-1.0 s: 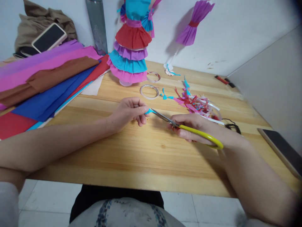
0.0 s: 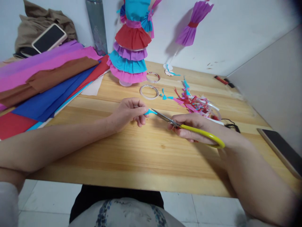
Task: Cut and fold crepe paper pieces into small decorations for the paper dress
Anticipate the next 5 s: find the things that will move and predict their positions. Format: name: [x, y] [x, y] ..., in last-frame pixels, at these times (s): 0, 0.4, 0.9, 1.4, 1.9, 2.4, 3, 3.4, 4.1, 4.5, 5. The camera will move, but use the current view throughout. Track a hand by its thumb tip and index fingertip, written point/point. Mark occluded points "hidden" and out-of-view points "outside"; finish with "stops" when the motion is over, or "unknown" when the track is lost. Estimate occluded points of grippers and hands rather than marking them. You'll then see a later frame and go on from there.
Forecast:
scissors with yellow and red handles: [183, 127] [182, 127] [182, 127] [181, 127] [180, 128] [177, 130] [176, 129] [176, 129] [176, 116] [182, 117] [182, 117]
small turquoise crepe paper piece: [149, 112] [148, 112] [148, 113] [148, 113] [148, 109] [147, 109] [147, 109] [147, 110] [149, 119] [148, 123] [148, 122]
left hand: [152, 110]/[146, 114] [151, 110]/[146, 114] [152, 110]/[146, 114] [153, 110]/[146, 115] [149, 106]/[146, 112] [148, 106]/[146, 112] [148, 107]/[145, 112] [148, 107]/[146, 112] [152, 103]/[148, 117] [154, 110]/[150, 118] [155, 108]/[150, 113]
right hand: [174, 134]/[180, 135] [173, 134]/[180, 136] [173, 137]/[179, 136] [171, 136]/[174, 135] [177, 131]/[173, 135] [171, 131]/[169, 137] [168, 131]/[175, 138] [166, 129]/[177, 138] [175, 119]/[175, 114] [144, 123]/[146, 113] [148, 132]/[147, 123]

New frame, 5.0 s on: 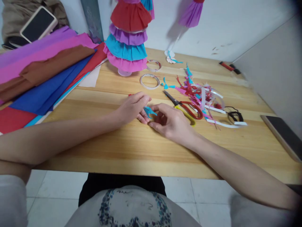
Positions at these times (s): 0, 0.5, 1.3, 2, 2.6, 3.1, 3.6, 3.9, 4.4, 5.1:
scissors with yellow and red handles: [182, 107] [182, 107] [182, 107] [182, 107] [182, 107] [182, 107] [174, 102] [176, 106] [179, 95] [179, 103]
small turquoise crepe paper piece: [149, 112] [149, 111] [151, 110] [153, 103] [149, 108] [152, 105] [149, 102] [151, 96] [160, 82] [162, 83]
left hand: [156, 98]/[151, 103] [156, 100]/[151, 105] [150, 114]/[152, 113] [150, 112]/[153, 99] [149, 113]/[153, 99] [152, 111]/[151, 108] [153, 102]/[148, 106] [154, 94]/[151, 98] [159, 82]/[159, 86] [163, 84]/[159, 92]
right hand: [149, 122]/[147, 113] [147, 113]/[155, 115] [152, 108]/[156, 110] [156, 100]/[159, 103] [148, 107]/[151, 108] [151, 102]/[155, 109] [172, 111]/[167, 98] [180, 111]/[174, 101] [177, 99]/[177, 92] [175, 102]/[169, 107]

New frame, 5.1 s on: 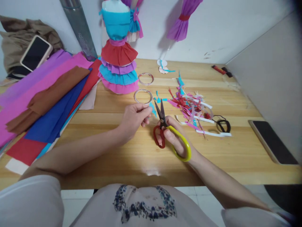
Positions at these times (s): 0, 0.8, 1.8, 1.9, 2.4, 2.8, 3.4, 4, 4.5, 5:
scissors with yellow and red handles: [167, 131] [164, 132] [169, 127] [173, 120] [166, 123] stops
small turquoise crepe paper piece: [152, 108] [154, 110] [153, 112] [154, 114] [142, 114] [134, 112] [126, 106] [128, 108] [125, 108] [125, 109]
left hand: [154, 108]/[151, 117] [152, 110]/[152, 119] [152, 111]/[152, 118] [153, 114]/[152, 119] [146, 111]/[144, 113] [136, 112]/[133, 113] [126, 106]/[125, 108] [129, 105]/[127, 109] [122, 111]/[120, 114] [121, 111]/[120, 113]
right hand: [163, 130]/[160, 129] [158, 131]/[153, 128] [163, 124]/[160, 122] [165, 122]/[168, 115] [164, 116]/[162, 109] [135, 108]/[141, 111] [124, 101]/[131, 103] [125, 102]/[132, 104] [130, 119]/[128, 118] [131, 119]/[133, 118]

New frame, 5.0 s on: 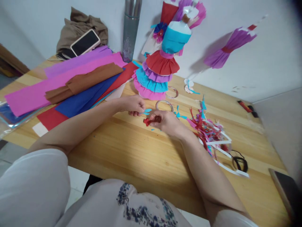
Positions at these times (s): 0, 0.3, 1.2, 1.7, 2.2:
small turquoise crepe paper piece: [147, 112] [149, 115] [138, 87] [138, 86] [157, 109]
left hand: [142, 112]/[142, 114] [144, 115]/[145, 116] [137, 88]/[138, 87] [137, 88]/[137, 87] [154, 109]/[153, 108]
right hand: [150, 123]/[152, 123] [150, 114]/[153, 116] [146, 115]/[149, 117] [146, 115]/[149, 117] [151, 111]/[156, 110]

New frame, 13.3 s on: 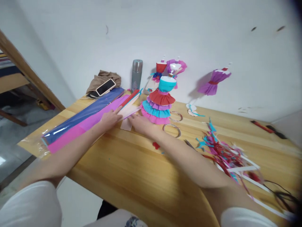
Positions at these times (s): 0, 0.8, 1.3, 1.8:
stack of colored crepe paper sheets: [103, 117] [101, 121] [98, 121] [98, 121]
small purple crepe paper strip: [134, 112] [135, 117] [135, 124] [144, 133]
pale pink paper sheet: [126, 124] [126, 124] [141, 136] [148, 149]
left hand: [118, 118]/[121, 120] [120, 118]/[122, 118] [131, 122]/[136, 114] [138, 125]/[143, 121]
right hand: [134, 123]/[129, 121] [136, 129]/[131, 124] [144, 136]/[141, 139] [142, 135]/[141, 127]

